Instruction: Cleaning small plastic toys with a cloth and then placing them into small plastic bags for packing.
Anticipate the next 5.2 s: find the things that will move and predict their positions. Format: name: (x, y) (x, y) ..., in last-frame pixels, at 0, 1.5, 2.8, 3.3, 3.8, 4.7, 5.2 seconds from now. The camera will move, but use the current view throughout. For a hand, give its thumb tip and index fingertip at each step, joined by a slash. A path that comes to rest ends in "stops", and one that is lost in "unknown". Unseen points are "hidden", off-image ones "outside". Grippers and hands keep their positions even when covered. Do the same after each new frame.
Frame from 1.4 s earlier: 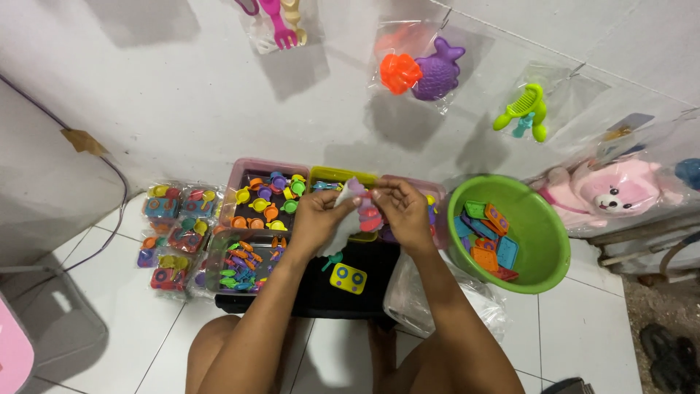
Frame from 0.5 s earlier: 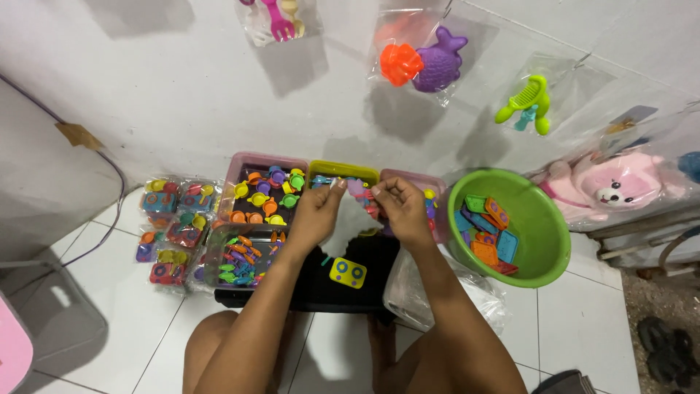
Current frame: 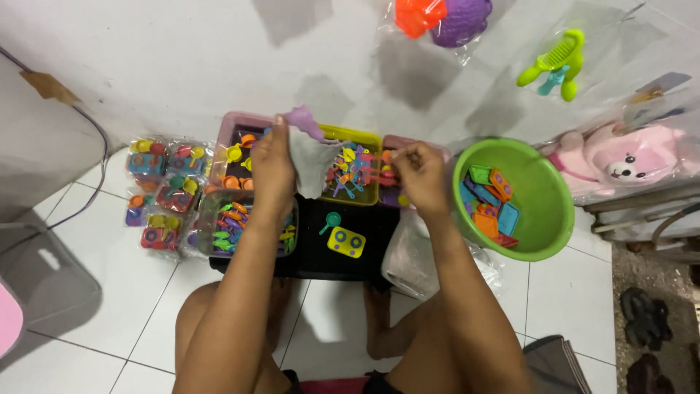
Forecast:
lilac and white cleaning cloth: (307, 151) (305, 179) (241, 151) (300, 164) (342, 159) (329, 175) (333, 170)
small red toy utensils: (377, 169) (345, 231) stops
small green toy cup: hidden hidden hidden (348, 136) (346, 142) (343, 152) hidden
left hand: (274, 126)/(298, 131) (285, 124)/(320, 128) (203, 177)/(206, 170) (306, 165)/(305, 161) (327, 145)/(324, 143) (328, 148)/(331, 145) (331, 150)/(334, 146)
right hand: (397, 155)/(398, 156) (318, 151)/(321, 142) (292, 161)/(297, 158) (336, 149)/(351, 124) (366, 161)/(381, 119) (349, 154)/(362, 160) (347, 162)/(346, 143)

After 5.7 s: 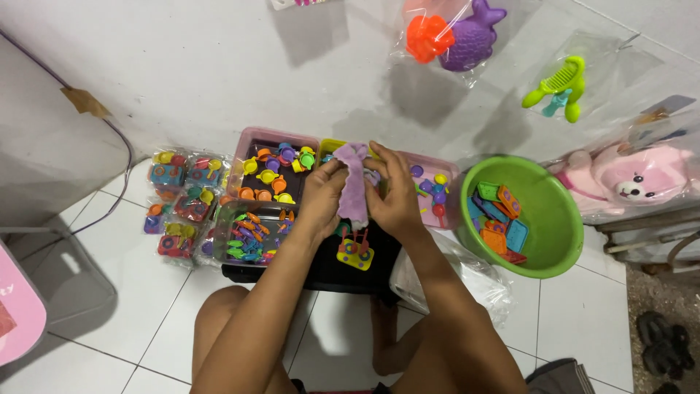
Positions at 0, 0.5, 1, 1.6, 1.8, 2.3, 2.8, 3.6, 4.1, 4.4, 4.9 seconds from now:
lilac and white cleaning cloth: (352, 186) (345, 185) (360, 243) (352, 261) (362, 260) (354, 247) (365, 248) (354, 243) (358, 269) (356, 269) (354, 265)
small green toy cup: hidden hidden hidden hidden hidden (361, 230) (378, 239) (382, 241) (376, 250) (371, 253) (370, 253)
left hand: (353, 171)/(354, 157) (340, 166)/(344, 156) (350, 227)/(360, 214) (348, 243)/(356, 230) (353, 242)/(356, 228) (349, 243)/(345, 222) (358, 252)/(365, 247) (349, 240)/(352, 228) (362, 249)/(365, 245) (348, 243)/(357, 254) (350, 243)/(352, 234)
right hand: (366, 183)/(371, 145) (361, 193)/(369, 149) (375, 248)/(382, 219) (365, 270)/(371, 231) (373, 262)/(379, 227) (385, 245)/(381, 237) (376, 244)/(386, 239) (375, 250)/(385, 239) (370, 260)/(377, 238) (365, 261)/(377, 239) (365, 260)/(372, 242)

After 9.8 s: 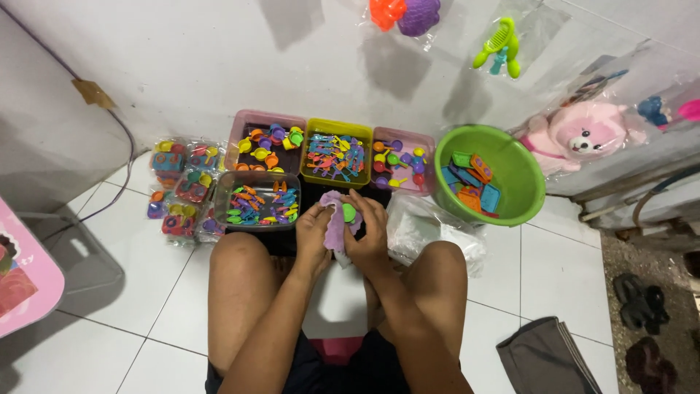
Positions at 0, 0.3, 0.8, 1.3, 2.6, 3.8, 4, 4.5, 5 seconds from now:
right hand: (343, 223)/(351, 191) (348, 219)/(354, 189) (340, 220)/(348, 199) (344, 221)/(344, 206) (341, 221)/(350, 194) (348, 222)/(346, 194) (345, 222)/(347, 193) (338, 222)/(346, 204) (357, 203)/(350, 214)

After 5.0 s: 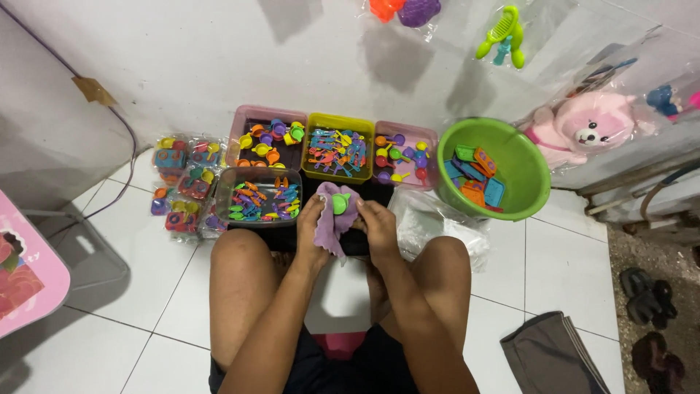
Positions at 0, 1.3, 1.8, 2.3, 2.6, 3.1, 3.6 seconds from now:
lilac and white cleaning cloth: (331, 220) (360, 226) (360, 217) (358, 218) (336, 196) (352, 216) (358, 226)
small green toy cup: (340, 204) (357, 201) (355, 202) stops
left hand: (328, 198)/(329, 189) (355, 221)/(358, 193) (358, 215)/(354, 192) (359, 215)/(347, 194) (344, 210)/(335, 189) (362, 219)/(352, 194) (357, 212)/(354, 189)
right hand: (358, 197)/(352, 208) (360, 204)/(373, 196) (373, 196)/(375, 196) (374, 198)/(376, 195) (345, 212)/(336, 199) (362, 203)/(362, 200) (369, 199)/(367, 197)

